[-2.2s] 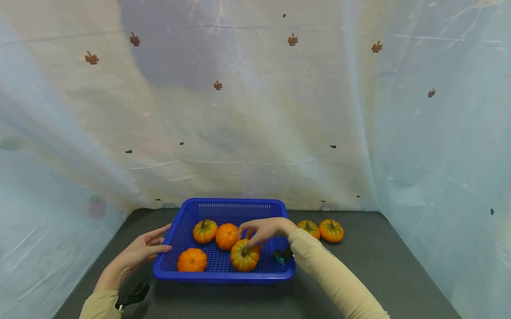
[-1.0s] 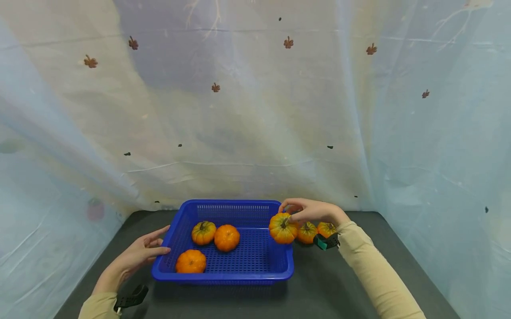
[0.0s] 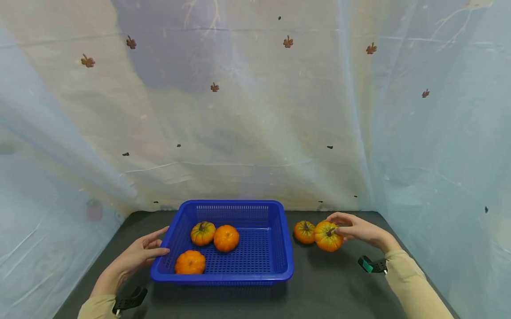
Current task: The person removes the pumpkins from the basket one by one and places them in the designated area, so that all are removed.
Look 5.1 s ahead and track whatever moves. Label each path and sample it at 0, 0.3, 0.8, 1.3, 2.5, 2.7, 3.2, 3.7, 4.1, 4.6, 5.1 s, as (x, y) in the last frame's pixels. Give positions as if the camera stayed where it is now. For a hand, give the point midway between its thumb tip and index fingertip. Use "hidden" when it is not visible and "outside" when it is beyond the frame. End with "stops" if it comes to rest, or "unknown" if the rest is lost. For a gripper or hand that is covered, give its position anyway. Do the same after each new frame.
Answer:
small orange pumpkin with green stem: (328, 236) (338, 240) (355, 234) (360, 234) (355, 233) stops
right hand: (328, 227) (339, 230) (358, 226) (364, 228) (362, 230) (363, 230) (362, 231) (367, 232) (373, 231) (358, 221) (332, 213)

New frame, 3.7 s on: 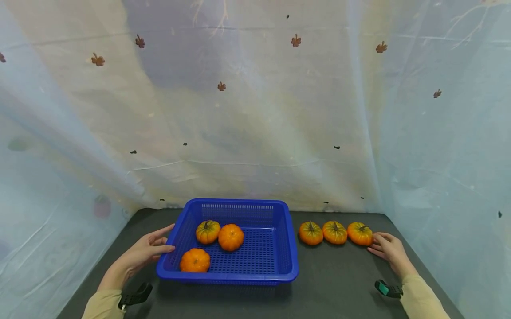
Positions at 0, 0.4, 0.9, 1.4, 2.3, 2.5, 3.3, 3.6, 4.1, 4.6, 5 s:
right hand: (374, 235) (380, 233) (364, 223) (338, 215) (294, 207) (285, 208) (251, 216) (245, 219) (241, 222) (237, 225) (234, 225)

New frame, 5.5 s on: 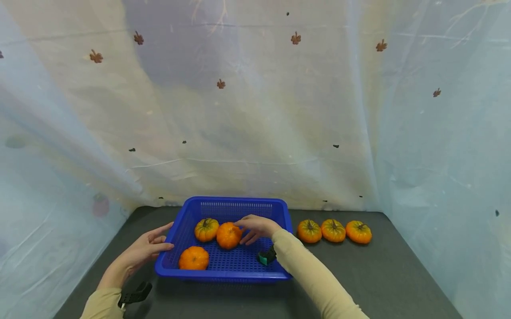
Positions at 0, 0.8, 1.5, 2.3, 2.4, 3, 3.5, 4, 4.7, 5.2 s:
small orange pumpkin with green stem: (229, 236) (229, 236) (227, 239) (229, 245) (230, 246) (231, 252) (232, 254) (230, 245) (246, 225) (262, 222)
right hand: (231, 226) (231, 231) (228, 238) (223, 238) (224, 238) (226, 248) (228, 252) (227, 243) (242, 224) (259, 220)

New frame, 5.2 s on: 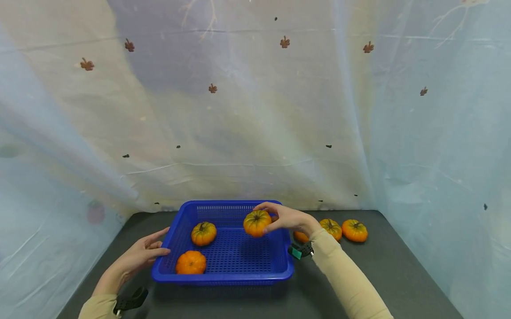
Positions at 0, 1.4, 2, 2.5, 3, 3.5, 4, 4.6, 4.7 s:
small orange pumpkin with green stem: (257, 223) (322, 232) (322, 246) (315, 256) stops
right hand: (255, 222) (322, 231) (322, 245) (314, 254) (312, 256) (312, 257) (312, 257) (317, 241) (315, 235)

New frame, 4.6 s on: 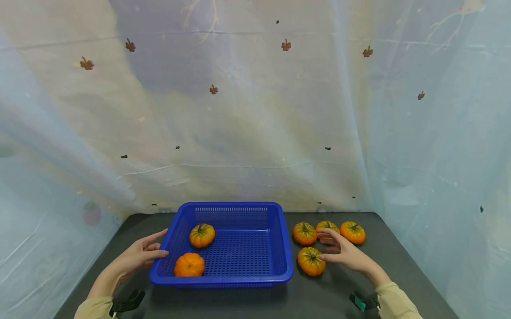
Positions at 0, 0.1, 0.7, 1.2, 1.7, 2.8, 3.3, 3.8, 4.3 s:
right hand: (316, 243) (314, 237) (282, 216) (249, 215) (227, 220) (204, 233) (202, 235) (201, 237) (199, 242)

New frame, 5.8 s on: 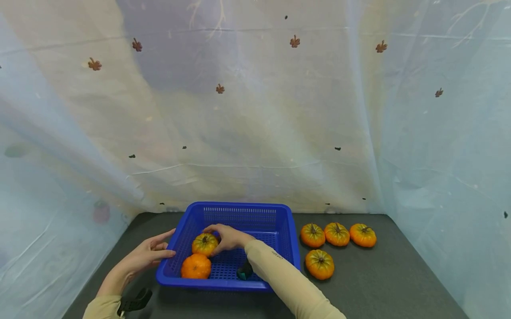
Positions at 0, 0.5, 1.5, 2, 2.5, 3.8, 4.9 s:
small orange pumpkin with green stem: (205, 245) (206, 246) (233, 225) (248, 225) (269, 224) (337, 236) (353, 263)
right hand: (203, 245) (204, 245) (231, 224) (247, 224) (268, 223) (338, 236) (355, 262)

